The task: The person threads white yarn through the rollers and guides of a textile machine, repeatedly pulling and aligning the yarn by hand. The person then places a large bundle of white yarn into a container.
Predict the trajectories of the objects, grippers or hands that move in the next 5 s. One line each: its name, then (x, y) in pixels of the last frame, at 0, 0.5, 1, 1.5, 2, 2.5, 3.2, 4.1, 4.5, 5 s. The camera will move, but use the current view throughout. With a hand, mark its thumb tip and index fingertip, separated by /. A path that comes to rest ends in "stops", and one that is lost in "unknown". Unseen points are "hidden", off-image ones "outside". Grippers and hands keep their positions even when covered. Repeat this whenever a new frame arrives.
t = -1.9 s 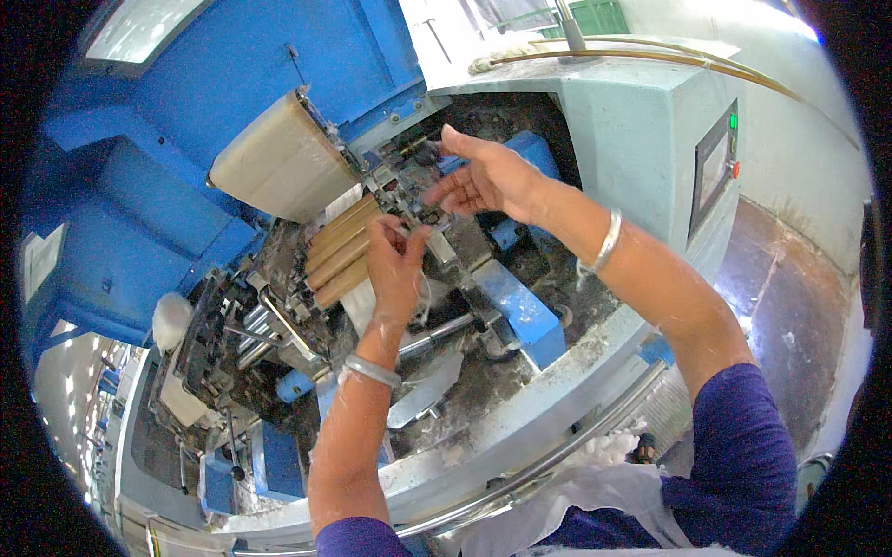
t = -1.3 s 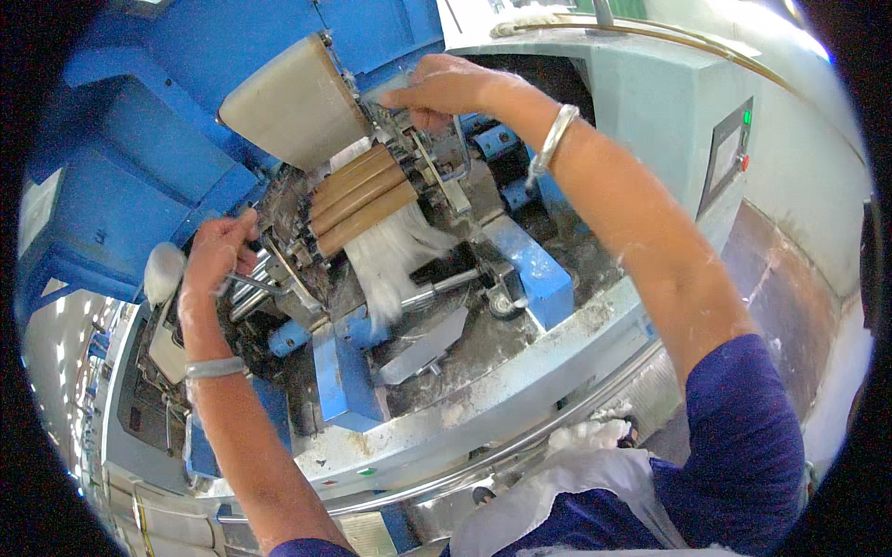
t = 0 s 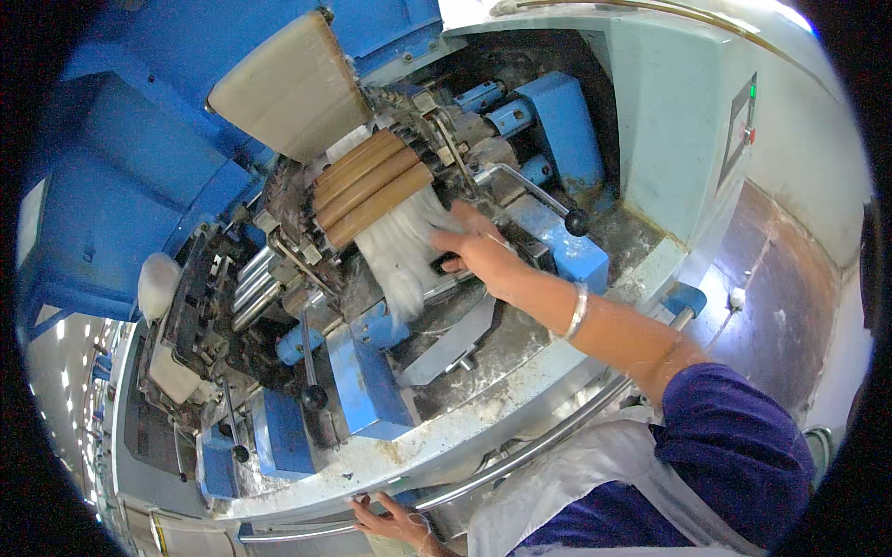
white cotton fiber strand: (401, 251) (390, 274) (394, 244) (422, 257) (444, 326) (423, 304) (488, 277) (446, 285) (445, 274) (426, 274)
wad of white cotton fiber: hidden hidden hidden hidden (524, 458) (518, 374) (459, 430) (457, 399) (464, 405) (495, 376)
left hand: (377, 493)/(353, 499) (390, 503)/(357, 499) (390, 500)/(355, 496) (392, 499)/(354, 495) (395, 499)/(358, 497) (426, 502)/(384, 492) (476, 413)/(431, 389) (466, 387)/(452, 362) (458, 399)/(432, 370) (480, 371)/(439, 317)
right hand: (428, 234)/(453, 205) (363, 233)/(363, 231) (370, 253)/(372, 267) (424, 288)/(426, 302) (611, 522)/(602, 480) (502, 338)/(517, 309) (500, 400)/(492, 385) (451, 386)/(450, 376) (490, 309)/(475, 282) (431, 342)/(415, 359)

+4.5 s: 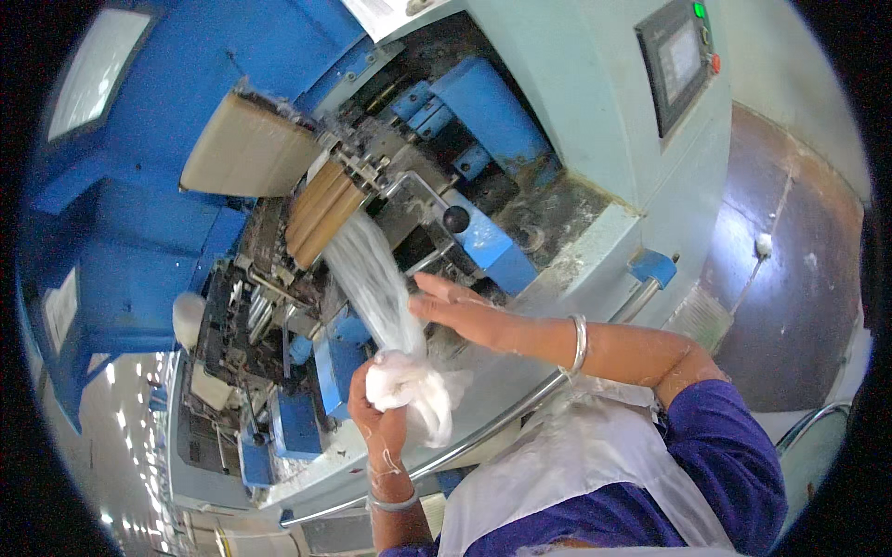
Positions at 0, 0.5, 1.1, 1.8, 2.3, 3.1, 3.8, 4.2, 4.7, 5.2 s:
white cotton fiber strand: (374, 278) (351, 281) (369, 277) (357, 258) (365, 254) (360, 258) (361, 258) (359, 252) (362, 260) (353, 261)
wad of white cotton fiber: (411, 389) (424, 363) (453, 367) (580, 391) hidden hidden hidden hidden hidden hidden
left hand: (405, 384)/(380, 360) (418, 359)/(362, 317) (354, 276)/(390, 268) (368, 242)/(374, 241) (380, 243)/(395, 245) (368, 245)/(383, 243) (366, 246)/(380, 240) (370, 244)/(383, 240) (364, 242)/(386, 238) (320, 241)/(372, 225)
right hand: (409, 305)/(418, 277) (371, 336)/(367, 351) (392, 351)/(396, 351) (604, 394)/(586, 395) (579, 370)/(581, 373) (575, 385)/(575, 382) (284, 99)/(295, 79) (309, 172)/(321, 140) (229, 242)/(246, 230) (330, 232)/(274, 210)

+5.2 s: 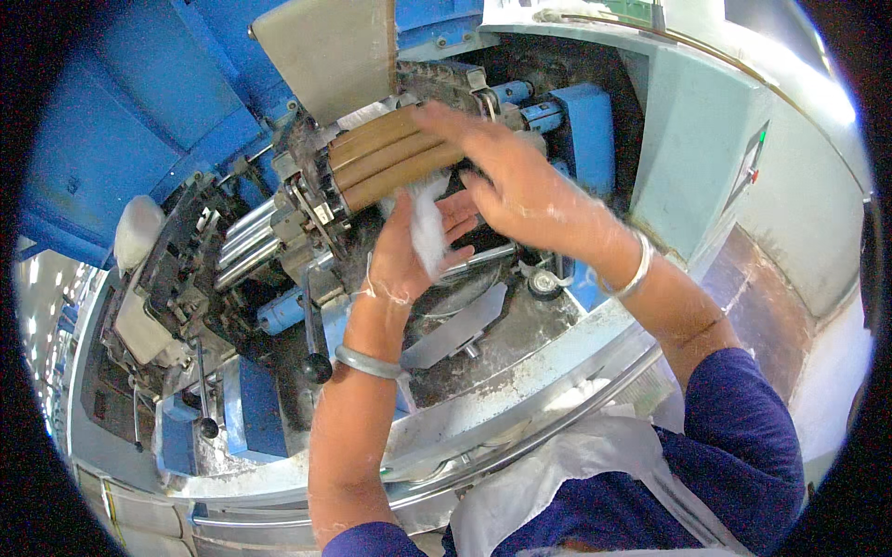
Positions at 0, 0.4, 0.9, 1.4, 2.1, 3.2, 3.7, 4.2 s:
white cotton fiber strand: (426, 226) (422, 204) (443, 180) (381, 158) (405, 201) (422, 214) (428, 215) (421, 218)
left hand: (397, 187)/(464, 193) (406, 213)/(454, 216) (340, 160)/(366, 132) (389, 169)/(402, 158) (389, 200)/(408, 205) (442, 272)/(441, 276) (435, 366)/(408, 341) (420, 328)/(405, 303)
right hand: (468, 176)/(424, 111) (432, 203)/(411, 182) (345, 178)/(355, 130) (381, 109)/(395, 75) (408, 178)/(411, 219) (397, 192)/(404, 202) (410, 188)/(406, 188) (409, 193)/(411, 179)

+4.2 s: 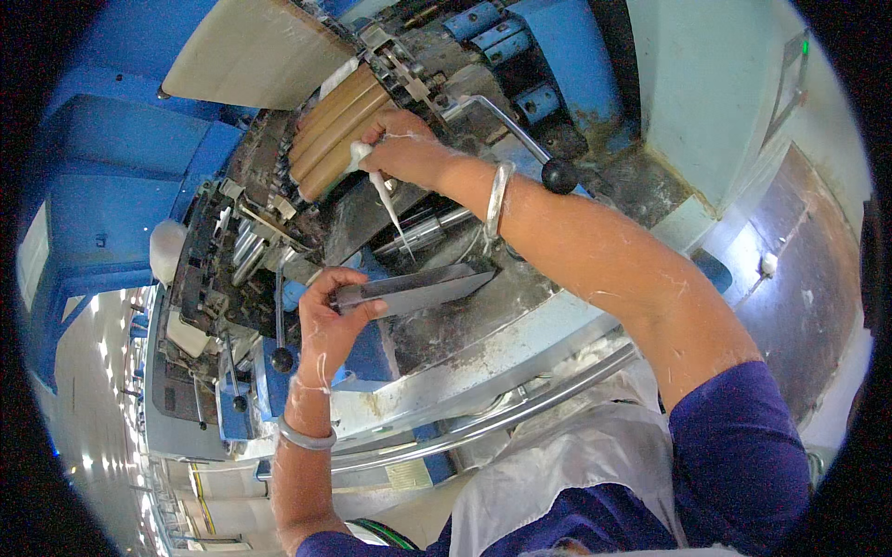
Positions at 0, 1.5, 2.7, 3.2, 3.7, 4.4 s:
white cotton fiber strand: (381, 189) (349, 203) (336, 158) (350, 152) (357, 167) (357, 167)
grey metal funnel guide plate: (415, 290) (360, 196) (351, 153) (363, 163) (377, 166) (386, 165)
left hand: (384, 306)/(366, 284) (309, 190)/(316, 191) (296, 185)/(314, 170) (302, 198)/(327, 179) (315, 194)/(336, 177) (320, 194)/(340, 180)
right hand: (364, 166)/(365, 150) (332, 160)/(355, 152) (389, 159)/(385, 157) (397, 187)/(408, 171) (441, 252)/(449, 202) (435, 258)/(441, 212)

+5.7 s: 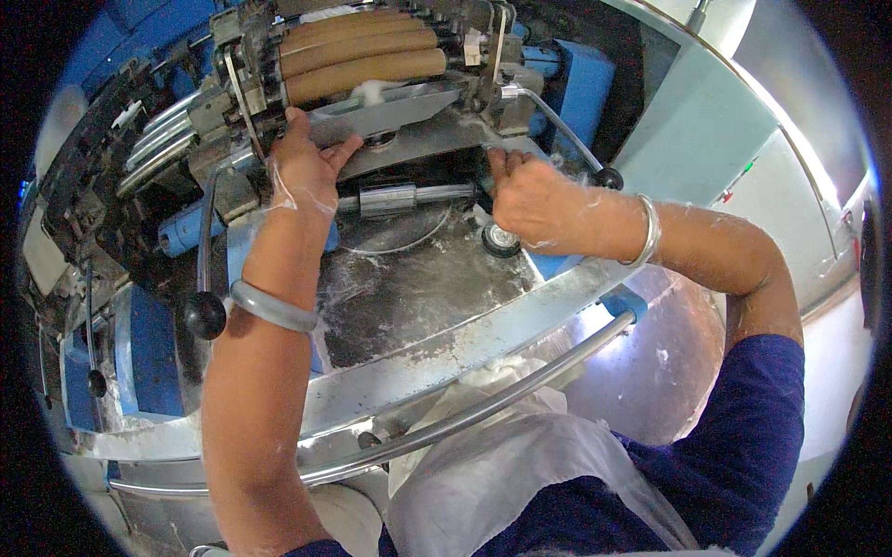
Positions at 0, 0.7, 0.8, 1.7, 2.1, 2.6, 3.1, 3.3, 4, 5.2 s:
grey metal funnel guide plate: (379, 117) (369, 119) (367, 119) (359, 124) (371, 121) stops
left hand: (292, 105)/(315, 109) (287, 109)/(309, 104) (288, 109)/(312, 106) (286, 127)/(293, 124) (330, 173)/(340, 162) (505, 170)/(490, 240) (508, 158)/(503, 201) (497, 146)/(502, 212) (504, 148)/(495, 207) (509, 179)/(470, 200)
right hand: (522, 218)/(517, 204) (372, 207)/(408, 171) (381, 216)/(411, 175) (503, 253)/(506, 226) (615, 193)/(625, 173) (576, 184)/(582, 162) (560, 203)/(572, 172) (533, 219)/(532, 191) (523, 228)/(522, 207) (559, 229)/(552, 182)

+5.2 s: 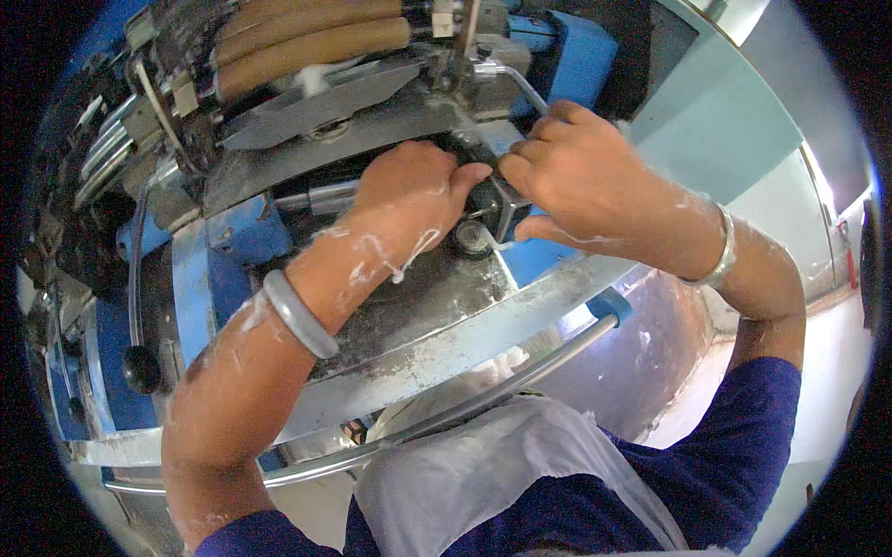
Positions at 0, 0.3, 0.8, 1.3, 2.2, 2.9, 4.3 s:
left hand: (482, 172)/(438, 192) (495, 171)/(474, 243) (494, 148)/(480, 208) (467, 129)/(494, 200) (451, 172)/(422, 173) (401, 189)/(402, 171) (381, 271)/(378, 263)
right hand: (538, 235)/(533, 181) (536, 238)/(538, 186) (523, 227)/(525, 190) (507, 218)/(505, 189) (493, 213)/(496, 197) (499, 213)/(489, 181) (495, 210)/(481, 157)

